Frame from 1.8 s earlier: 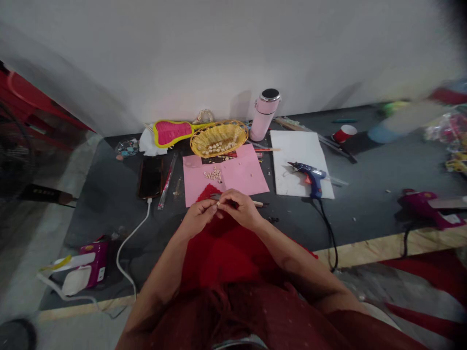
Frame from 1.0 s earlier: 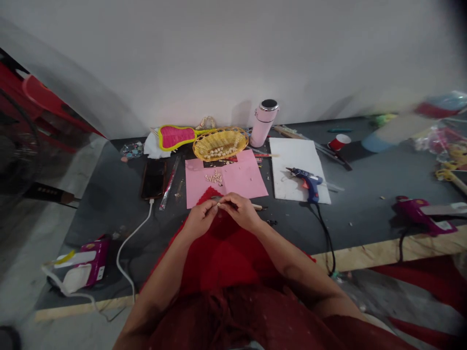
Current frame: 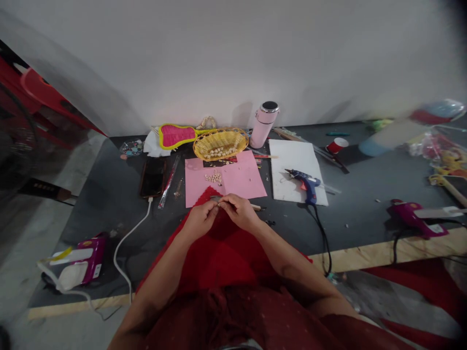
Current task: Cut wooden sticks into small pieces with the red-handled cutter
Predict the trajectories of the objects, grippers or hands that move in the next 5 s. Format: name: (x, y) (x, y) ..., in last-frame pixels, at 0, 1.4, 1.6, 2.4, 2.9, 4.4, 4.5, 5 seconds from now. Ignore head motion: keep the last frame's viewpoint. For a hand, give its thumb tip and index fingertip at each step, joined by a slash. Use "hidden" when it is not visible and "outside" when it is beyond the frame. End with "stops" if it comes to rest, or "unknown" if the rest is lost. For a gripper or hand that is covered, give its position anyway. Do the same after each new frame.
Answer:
red-handled cutter: (236, 206) (236, 206) (236, 206) (236, 206) (235, 207) (225, 204) (226, 205) (226, 209)
thin wooden stick: (216, 204) (216, 203) (214, 202) (210, 199) (201, 195) stops
left hand: (217, 208)/(219, 214) (218, 205)/(221, 202) (216, 204)/(219, 201) (210, 200)/(213, 203) (204, 197)/(205, 202) (204, 195)/(206, 195) (204, 195)/(206, 196) (206, 197)/(208, 199)
right hand: (222, 204)/(218, 205) (224, 201)/(221, 202) (221, 199)/(220, 202) (231, 188)/(229, 189) (239, 219)/(240, 214) (235, 216)/(227, 214) (235, 216)/(227, 215) (231, 218)/(225, 199)

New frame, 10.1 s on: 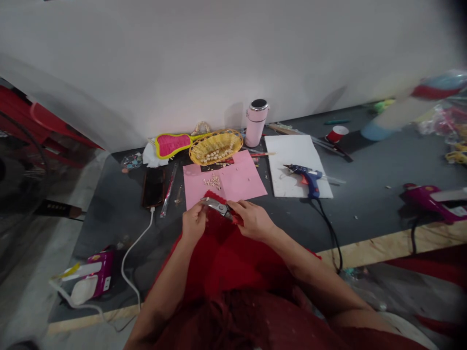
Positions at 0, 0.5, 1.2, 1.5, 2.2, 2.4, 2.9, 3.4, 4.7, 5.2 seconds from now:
red-handled cutter: (227, 211) (227, 211) (228, 211) (227, 211) (229, 212) (226, 210) (227, 212) (231, 212) (239, 196) (250, 189)
left hand: (206, 208)/(211, 208) (204, 208)/(210, 204) (206, 207)/(211, 207) (203, 208)/(210, 205) (208, 208)/(213, 212) (207, 207)/(211, 205) (207, 209)/(211, 212) (208, 210)/(213, 213) (207, 204)/(211, 203) (209, 203)/(209, 198)
right hand: (236, 218)/(227, 204) (235, 219)/(226, 202) (237, 219)/(227, 205) (235, 218)/(226, 201) (237, 219)/(227, 204) (235, 218)/(226, 201) (237, 219)/(227, 204) (241, 222)/(227, 206) (240, 207)/(239, 189) (248, 199)/(253, 183)

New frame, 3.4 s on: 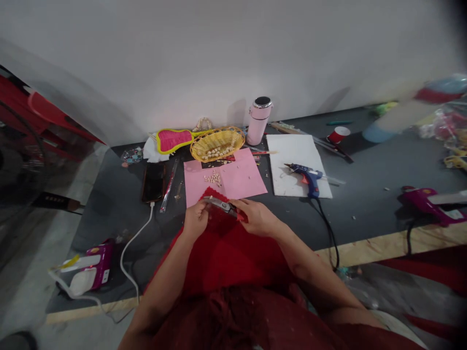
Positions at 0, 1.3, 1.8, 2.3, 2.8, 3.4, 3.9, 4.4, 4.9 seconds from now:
red-handled cutter: (231, 209) (239, 194) (252, 187) (262, 191) (261, 194) stops
left hand: (208, 206)/(213, 209) (207, 199)/(211, 199) (209, 199)/(210, 194) (211, 201)/(212, 197) (212, 202)/(213, 196) (208, 200)/(210, 195) (208, 203)/(213, 199) stops
right hand: (241, 219)/(228, 203) (240, 204)/(239, 186) (249, 197)/(254, 180) (259, 199)/(264, 183) (259, 206)/(264, 188) (223, 194)/(219, 191) (223, 196)/(223, 195) (216, 208)/(219, 208) (222, 210)/(224, 210)

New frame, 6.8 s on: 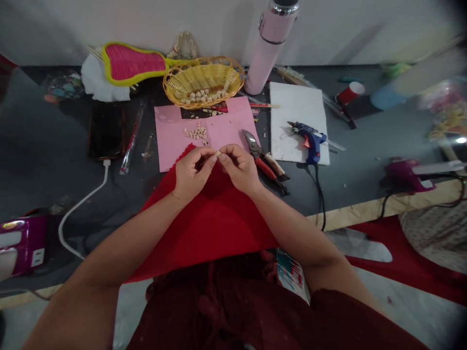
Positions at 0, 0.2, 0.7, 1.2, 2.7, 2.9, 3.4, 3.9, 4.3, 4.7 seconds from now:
left hand: (216, 157)/(218, 155) (216, 158)/(218, 155) (216, 157)/(217, 154) (219, 161)/(218, 156) (217, 159)/(214, 158) (217, 160)/(214, 158) (217, 160)/(213, 160) stops

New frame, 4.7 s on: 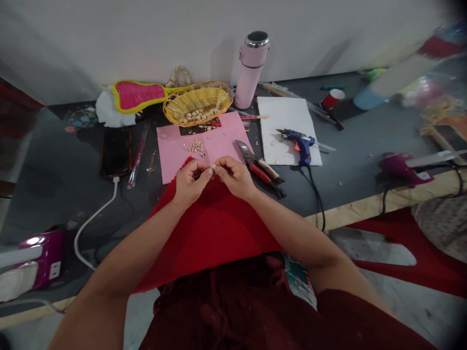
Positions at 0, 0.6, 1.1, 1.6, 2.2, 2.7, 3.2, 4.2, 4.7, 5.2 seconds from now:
red-handled cutter: (252, 165) (252, 165) (252, 165) (254, 166) (255, 167) (249, 146) (218, 183) (216, 188) stops
thin wooden stick: (210, 168) (208, 168) (189, 179) (194, 193) (183, 183) (183, 182) (177, 174) (181, 176) (182, 176) (180, 181)
left hand: (214, 170)/(209, 172) (212, 170)/(210, 171) (191, 181)/(190, 182) (197, 194)/(196, 195) (186, 185)/(185, 187) (185, 184)/(184, 183) (180, 178)/(178, 176) (183, 179)/(183, 178) (185, 182)/(193, 184) (184, 183)/(194, 187)
right hand: (214, 167)/(214, 170) (215, 167)/(213, 169) (211, 164)/(209, 166) (228, 153)/(224, 156) (257, 171)/(261, 171) (237, 172)/(242, 169) (232, 193)/(219, 187) (228, 198)/(213, 176) stops

